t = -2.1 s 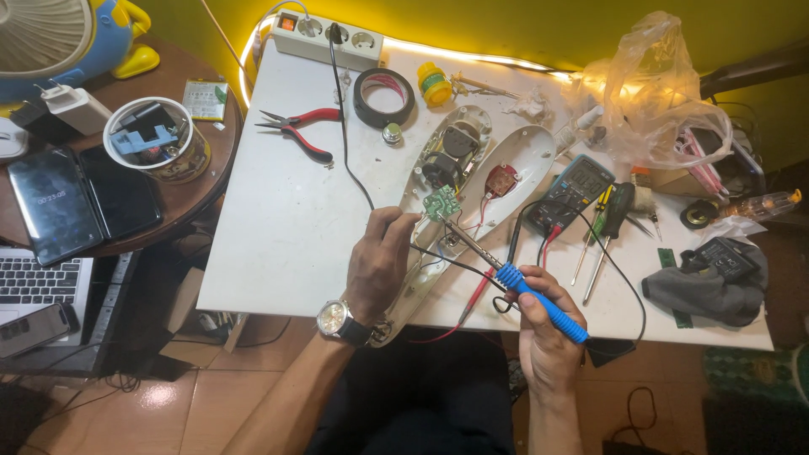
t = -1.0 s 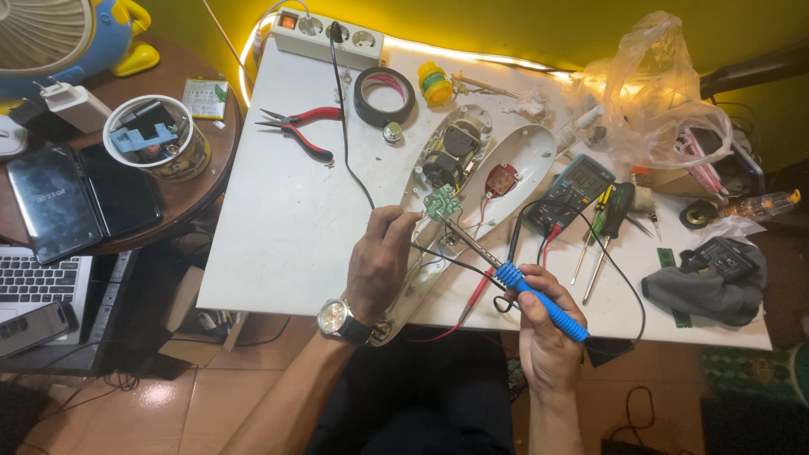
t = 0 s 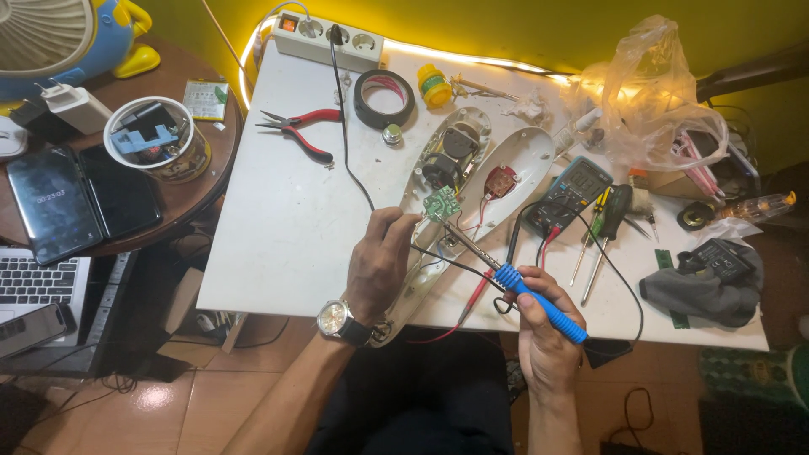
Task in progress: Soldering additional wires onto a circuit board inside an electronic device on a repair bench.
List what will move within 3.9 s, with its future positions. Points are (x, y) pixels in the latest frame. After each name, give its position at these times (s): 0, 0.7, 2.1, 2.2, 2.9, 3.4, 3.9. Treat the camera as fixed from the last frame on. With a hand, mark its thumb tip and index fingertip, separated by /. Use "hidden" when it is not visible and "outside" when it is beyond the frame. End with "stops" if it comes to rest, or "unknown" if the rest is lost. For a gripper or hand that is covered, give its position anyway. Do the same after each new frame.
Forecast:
blue-handled soldering iron: (511, 278) (509, 278) (513, 269) (519, 267) (505, 267) (502, 268) (495, 267)
left hand: (410, 229)/(416, 216) (410, 228)/(416, 215) (413, 212)/(419, 200) (413, 208)/(419, 199) (413, 215)/(419, 202) stops
right hand: (522, 298)/(523, 284) (521, 298)/(523, 284) (520, 290)/(532, 273) (522, 291)/(536, 278) (512, 285)/(521, 274) (509, 289)/(516, 277) (501, 292)/(505, 279)

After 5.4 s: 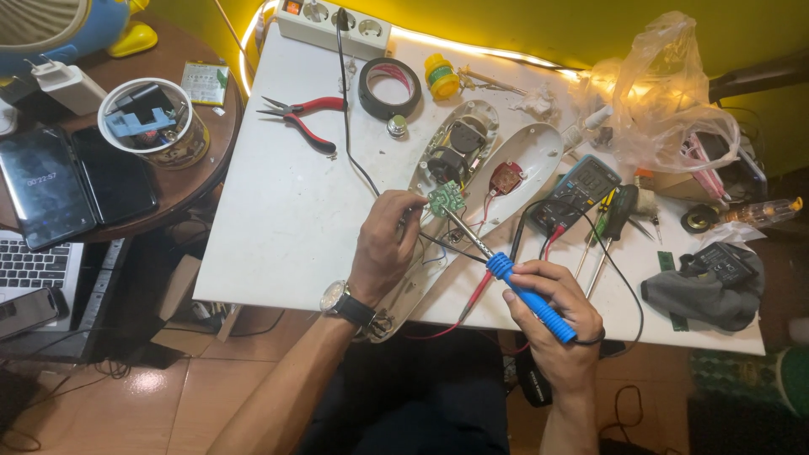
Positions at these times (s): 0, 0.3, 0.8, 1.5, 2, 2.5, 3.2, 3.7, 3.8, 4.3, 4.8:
blue-handled soldering iron: (502, 267) (502, 266) (502, 267) (501, 267) (501, 267) (502, 267) (500, 266) (526, 262) (538, 265) (538, 263) (508, 268)
right hand: (508, 295)/(511, 279) (508, 295)/(511, 279) (507, 295)/(511, 279) (507, 294)/(511, 280) (506, 294)/(511, 278) (506, 295)/(511, 279) (506, 295)/(510, 279) (532, 287)/(542, 275) (554, 286)/(562, 271) (563, 285)/(558, 272) (521, 291)/(521, 280)

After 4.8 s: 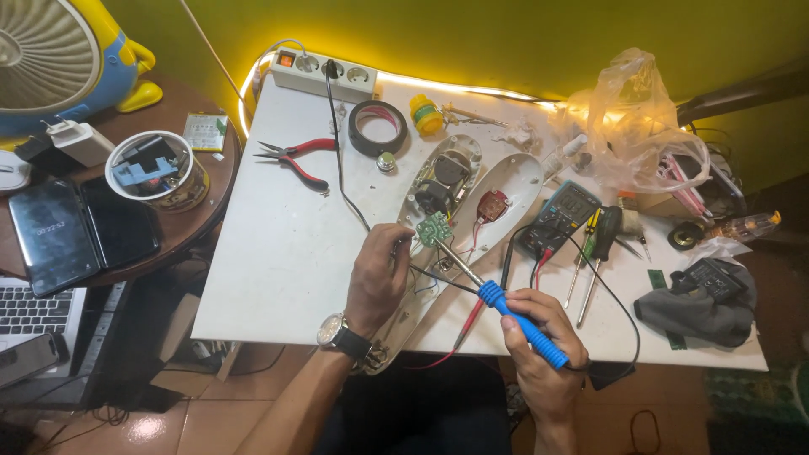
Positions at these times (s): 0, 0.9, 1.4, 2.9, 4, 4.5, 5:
right hand: (506, 316)/(507, 305) (497, 326)/(494, 309) (498, 325)/(496, 311) (500, 325)/(497, 310) (502, 323)/(501, 307) (509, 323)/(511, 310) (532, 313)/(529, 301)

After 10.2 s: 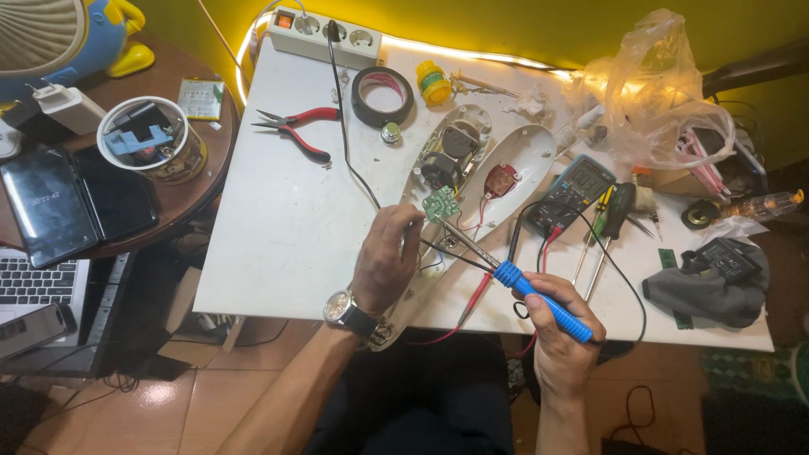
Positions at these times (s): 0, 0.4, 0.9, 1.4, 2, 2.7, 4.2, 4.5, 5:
right hand: (528, 297)/(530, 284) (528, 298)/(529, 285) (528, 297)/(530, 286) (521, 300)/(528, 290) (510, 303)/(518, 294) (506, 303)/(509, 293) stops

